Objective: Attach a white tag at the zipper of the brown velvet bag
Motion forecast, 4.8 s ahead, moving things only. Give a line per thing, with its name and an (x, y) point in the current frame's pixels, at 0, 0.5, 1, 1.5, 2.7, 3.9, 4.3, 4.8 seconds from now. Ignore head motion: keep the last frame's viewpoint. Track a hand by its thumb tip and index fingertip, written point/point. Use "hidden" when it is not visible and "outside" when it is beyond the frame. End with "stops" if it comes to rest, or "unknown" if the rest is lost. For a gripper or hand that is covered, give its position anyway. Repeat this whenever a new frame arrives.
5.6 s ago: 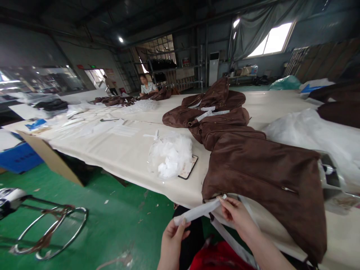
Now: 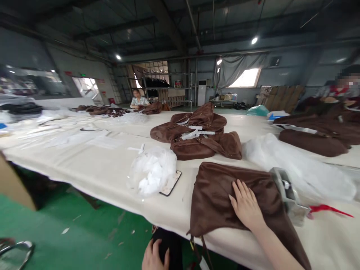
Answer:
small white tag: hidden hidden (146, 183) (237, 200) (236, 211) (236, 216) stops
right hand: (233, 199)/(234, 184) (235, 203)/(234, 186) (234, 200)/(236, 185) (250, 210)/(249, 200) (255, 215)/(254, 217) (246, 217)/(243, 224) (243, 219)/(240, 225) (247, 218)/(241, 217)

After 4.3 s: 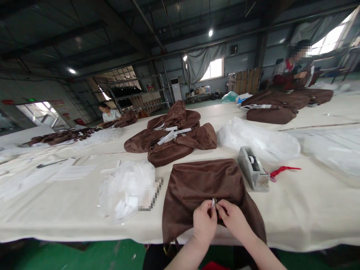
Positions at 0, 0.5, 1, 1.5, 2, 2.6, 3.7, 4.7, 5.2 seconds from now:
left hand: (212, 207)/(216, 205) (211, 204)/(215, 204) (210, 208)/(215, 204) (209, 207)/(213, 206) (207, 208)/(211, 205) (206, 206)/(210, 205) (204, 201)/(208, 203) (207, 205)/(211, 209) (212, 201)/(215, 206)
right hand: (218, 206)/(217, 212) (222, 203)/(218, 204) (221, 205)/(216, 203) (219, 205)/(215, 206) (216, 202)/(216, 209) (218, 204)/(216, 206) (215, 203)/(215, 204) (215, 202)/(217, 207) (214, 206)/(215, 210)

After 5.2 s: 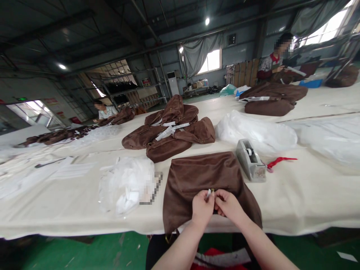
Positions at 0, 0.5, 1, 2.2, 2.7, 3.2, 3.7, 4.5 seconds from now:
piece of clear tape: hidden hidden hidden hidden hidden hidden (263, 172) (213, 194)
left hand: (211, 193)/(214, 197) (211, 193)/(214, 196) (211, 194)/(214, 195) (207, 193)/(212, 194) (213, 193)/(212, 196) (211, 195)/(212, 197) (209, 196)/(211, 196) (207, 198)/(208, 191)
right hand: (213, 198)/(213, 201) (214, 194)/(214, 198) (214, 189)/(214, 197) (211, 191)/(213, 199) (239, 178)/(236, 179) unknown

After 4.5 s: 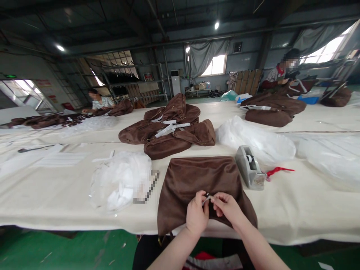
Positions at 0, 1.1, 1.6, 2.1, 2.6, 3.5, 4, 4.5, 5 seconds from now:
small white tag: (209, 198) (211, 199) (211, 199) (210, 199) (210, 199) (217, 199) (222, 198) (223, 196) (223, 193)
left hand: (205, 201)/(207, 194) (208, 203)/(213, 201) (209, 202)/(210, 202) (208, 203)/(212, 198) (206, 204)/(209, 200) (206, 199)/(212, 195) (208, 186)/(212, 185) (219, 192)/(217, 190) (218, 191)/(218, 190)
right hand: (210, 197)/(215, 205) (210, 201)/(214, 206) (214, 199)/(218, 205) (212, 200)/(218, 208) (212, 199)/(214, 207) (214, 198)/(217, 207) (220, 198)/(219, 205) (225, 198)/(225, 204) (226, 193)/(224, 198)

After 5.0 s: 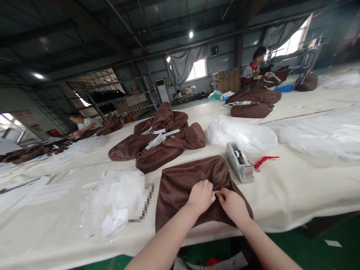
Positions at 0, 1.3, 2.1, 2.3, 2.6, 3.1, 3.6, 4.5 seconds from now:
left hand: (211, 192)/(211, 191) (205, 206)/(195, 178) (203, 210)/(192, 181) (203, 210)/(193, 182) unknown
right hand: (219, 193)/(219, 198) (217, 199)/(215, 197) (214, 198)/(211, 198) (217, 197)/(213, 198) (221, 196)/(216, 197) (209, 209)/(203, 192) (215, 202)/(208, 188) (270, 148)/(264, 149)

